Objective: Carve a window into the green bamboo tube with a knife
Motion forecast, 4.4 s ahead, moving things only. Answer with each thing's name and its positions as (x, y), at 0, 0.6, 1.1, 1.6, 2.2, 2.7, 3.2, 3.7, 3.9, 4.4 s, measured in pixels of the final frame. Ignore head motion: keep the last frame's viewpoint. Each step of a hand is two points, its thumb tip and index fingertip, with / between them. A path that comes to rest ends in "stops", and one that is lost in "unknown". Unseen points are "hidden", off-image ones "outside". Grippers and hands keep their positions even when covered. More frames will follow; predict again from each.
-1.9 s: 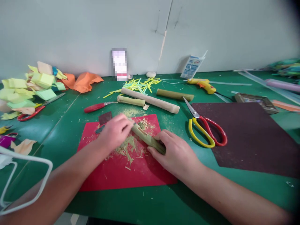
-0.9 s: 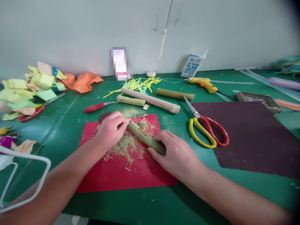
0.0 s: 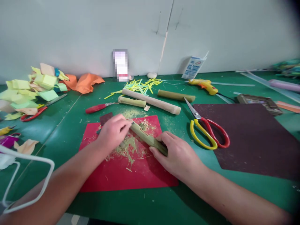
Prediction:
small dark sandpaper piece: (131, 124) (134, 123) (134, 123) (135, 124) (140, 129) (142, 130) (136, 124) (139, 129) (138, 125) (136, 122)
left hand: (134, 127)/(135, 129) (134, 127)/(137, 126) (135, 127)/(137, 128) (136, 127)/(136, 131) (136, 127)/(137, 129) (139, 130)/(140, 132) (133, 125)/(138, 123) (137, 129)/(140, 129) (137, 128)/(139, 130) (139, 131)/(141, 131)

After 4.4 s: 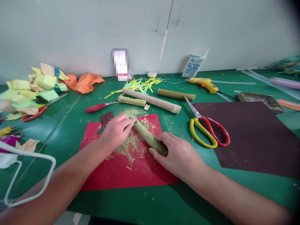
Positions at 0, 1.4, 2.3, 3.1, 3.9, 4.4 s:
small dark sandpaper piece: (135, 122) (145, 135) (134, 121) (137, 123) (152, 143) (136, 122)
left hand: (138, 130)/(141, 131) (140, 132)/(143, 132) (132, 121)/(135, 120) (140, 133)/(143, 133) (144, 141)/(148, 138) (140, 135)/(143, 133)

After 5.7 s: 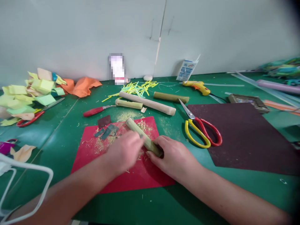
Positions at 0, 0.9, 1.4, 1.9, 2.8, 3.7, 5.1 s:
small dark sandpaper piece: (143, 138) (137, 130) (136, 125) (138, 129) (131, 120) (134, 123) (142, 136)
left hand: (137, 136)/(140, 135) (137, 135)/(141, 134) (135, 129)/(139, 127) (137, 133)/(140, 133) (136, 131)/(138, 132) (136, 131)/(138, 132) (137, 134)/(141, 133)
right hand: (152, 151)/(157, 150) (152, 152)/(156, 150) (152, 151)/(153, 143) (154, 150)/(156, 150) stops

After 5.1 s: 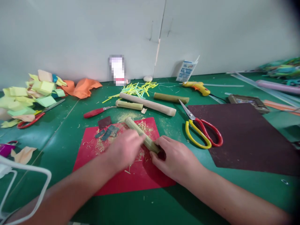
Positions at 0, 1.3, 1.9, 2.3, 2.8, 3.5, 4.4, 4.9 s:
small dark sandpaper piece: (143, 137) (146, 141) (144, 137) (144, 137) (132, 123) (140, 132) (149, 143) (143, 134)

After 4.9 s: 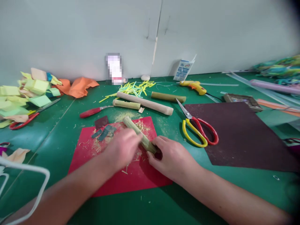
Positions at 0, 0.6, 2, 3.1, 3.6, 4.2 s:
small dark sandpaper piece: (140, 134) (143, 141) (141, 138) (131, 125) (144, 141) (144, 141)

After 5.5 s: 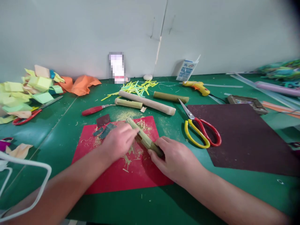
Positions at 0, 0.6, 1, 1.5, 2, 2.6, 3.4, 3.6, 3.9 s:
small dark sandpaper piece: (138, 131) (135, 126) (140, 132) (140, 133) (138, 131) (146, 141) (147, 140) (137, 129) (138, 131)
left hand: (136, 134)/(140, 133) (136, 134)/(139, 132) (138, 135)/(142, 133) (138, 136)/(142, 133) (138, 135)/(141, 134) (141, 140)/(145, 138) (141, 139)/(144, 138) (139, 135)/(142, 135) (140, 136)/(142, 137)

